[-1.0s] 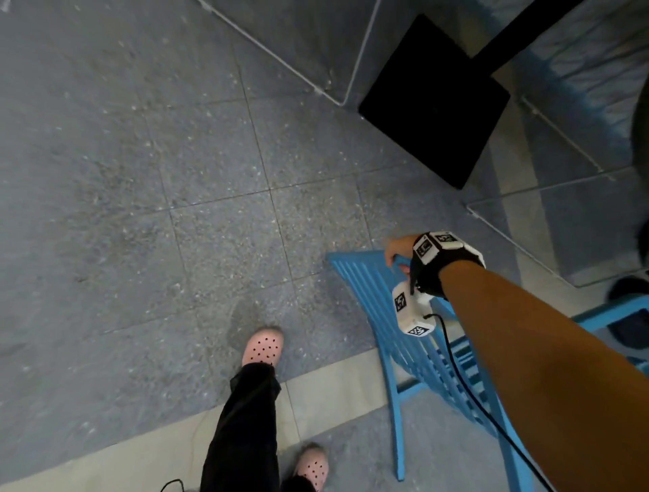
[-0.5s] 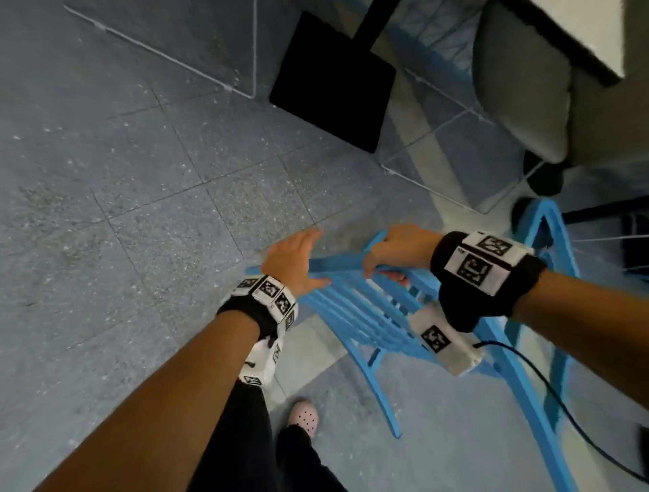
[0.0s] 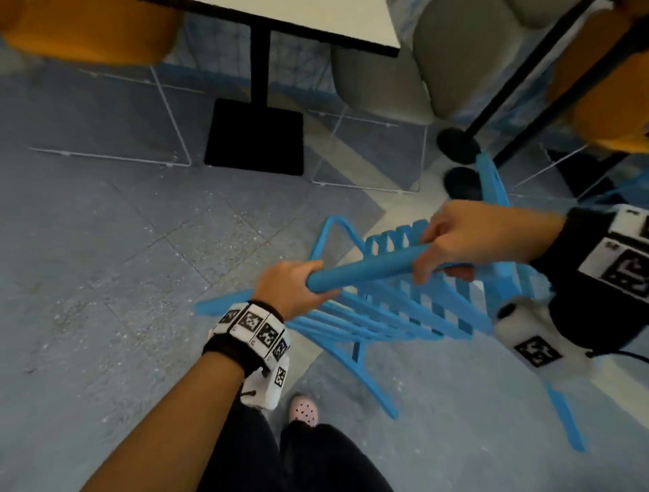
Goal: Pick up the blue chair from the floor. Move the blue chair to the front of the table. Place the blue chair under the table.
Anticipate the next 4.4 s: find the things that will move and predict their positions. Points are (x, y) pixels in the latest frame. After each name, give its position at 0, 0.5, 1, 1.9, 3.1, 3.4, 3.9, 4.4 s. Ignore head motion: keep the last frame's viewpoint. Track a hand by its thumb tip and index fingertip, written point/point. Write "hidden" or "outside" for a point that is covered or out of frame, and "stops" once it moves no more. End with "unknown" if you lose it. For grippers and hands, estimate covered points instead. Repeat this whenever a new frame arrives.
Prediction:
blue slatted armchair: (416, 299) (535, 409) (580, 485) outside (429, 445) (405, 399) (302, 260) (255, 190)
left hand: (344, 290)/(316, 291) (453, 371)/(404, 314) (527, 480)/(469, 416) (505, 471)/(486, 443) outside outside (243, 343)/(227, 349) (200, 307)/(213, 288)
right hand: (407, 278)/(444, 280) outside outside outside (505, 468)/(547, 474) (483, 427)/(509, 423) (391, 319)/(416, 307) (251, 253)/(287, 250)

